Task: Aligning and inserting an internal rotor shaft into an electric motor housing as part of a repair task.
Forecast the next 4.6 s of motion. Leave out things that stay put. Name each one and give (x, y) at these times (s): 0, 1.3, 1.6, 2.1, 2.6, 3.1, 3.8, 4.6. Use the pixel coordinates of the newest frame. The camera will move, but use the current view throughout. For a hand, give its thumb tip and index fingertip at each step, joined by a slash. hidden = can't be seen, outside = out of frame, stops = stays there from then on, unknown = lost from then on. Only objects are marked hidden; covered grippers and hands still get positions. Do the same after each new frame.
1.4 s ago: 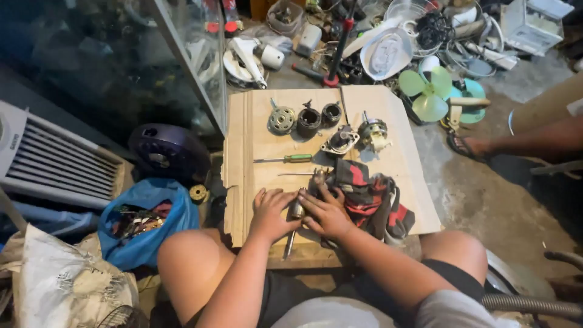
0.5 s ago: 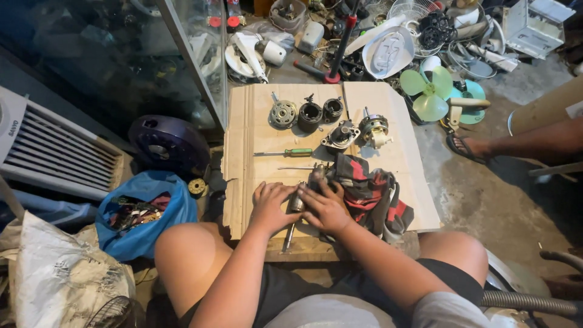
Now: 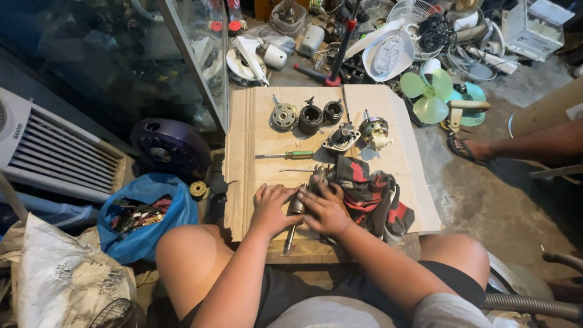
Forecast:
right hand: (303, 219)/(298, 197) (305, 219)/(299, 197) (305, 214)/(301, 193) (304, 217)/(299, 196) (305, 215)/(300, 196) (303, 235)/(292, 212) (302, 215)/(299, 195) (306, 209)/(302, 192)

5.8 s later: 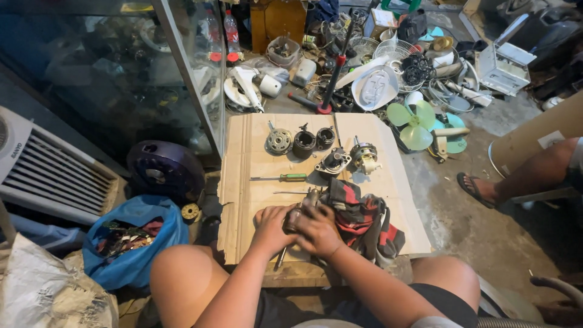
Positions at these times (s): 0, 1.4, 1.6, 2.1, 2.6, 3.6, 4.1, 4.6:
right hand: (295, 238)/(291, 223) (296, 239)/(291, 226) (295, 237)/(291, 224) (296, 232)/(290, 217) (299, 226)/(294, 209) (293, 237)/(288, 219) (296, 229)/(292, 212) (295, 231)/(291, 216)

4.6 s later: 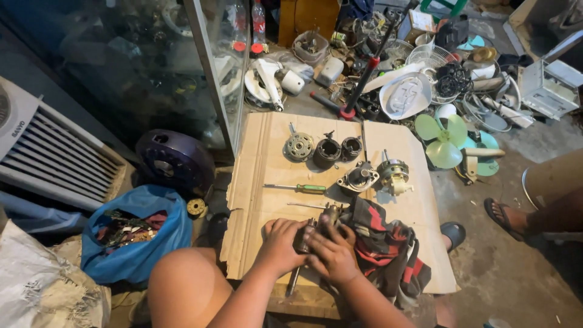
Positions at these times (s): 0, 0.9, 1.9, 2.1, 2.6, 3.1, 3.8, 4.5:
left hand: (315, 257)/(307, 222) (307, 262)/(313, 224) (309, 262)/(309, 230) (317, 266)/(313, 228) (315, 267)/(312, 228) (319, 268)/(312, 227) (313, 269)/(313, 228) (319, 269)/(314, 228)
right hand: (308, 255)/(306, 238) (313, 252)/(308, 234) (313, 261)/(306, 247) (321, 250)/(315, 240) (318, 262)/(315, 243) (316, 270)/(313, 249) (321, 278)/(309, 252) (321, 277)/(311, 247)

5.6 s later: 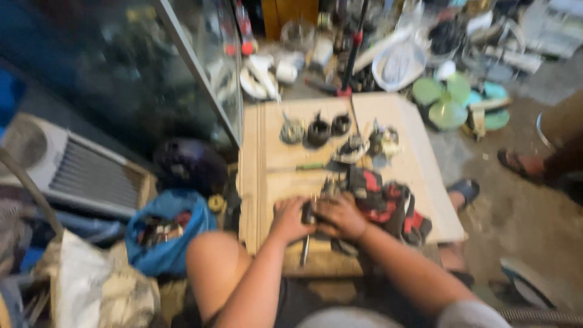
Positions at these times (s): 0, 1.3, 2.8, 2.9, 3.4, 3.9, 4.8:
left hand: (320, 229)/(312, 199) (313, 211)/(312, 207) (316, 227)/(312, 201) (314, 223)/(313, 205) (310, 217)/(310, 208) (317, 232)/(312, 200) (317, 233)/(311, 202)
right hand: (317, 226)/(312, 210) (318, 219)/(318, 211) (319, 225)/(315, 216) (319, 225)/(315, 215) (319, 228)/(313, 214) (319, 237)/(313, 219) (318, 228)/(315, 211)

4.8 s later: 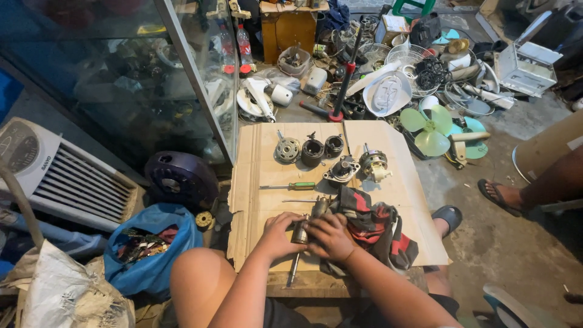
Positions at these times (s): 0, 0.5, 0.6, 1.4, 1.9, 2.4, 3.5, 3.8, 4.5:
right hand: (308, 247)/(305, 230) (308, 255)/(305, 232) (312, 262)/(303, 237) (307, 243)/(304, 234) (303, 238)/(303, 238) (306, 235)/(304, 232) (307, 243)/(300, 226) stops

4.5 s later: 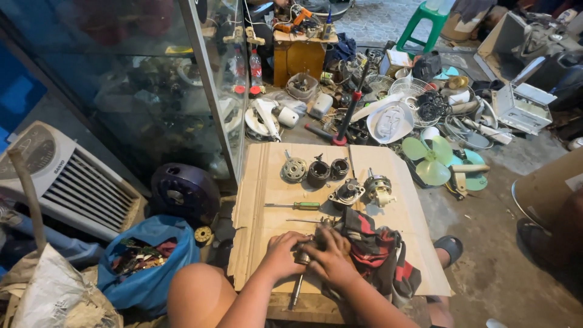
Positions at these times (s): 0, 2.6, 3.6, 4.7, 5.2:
left hand: (313, 268)/(309, 239) outside (313, 271)/(310, 239) stops
right hand: (309, 263)/(302, 247) (309, 269)/(302, 250) (311, 274)/(303, 257) (311, 270)/(303, 252) (309, 276)/(301, 256)

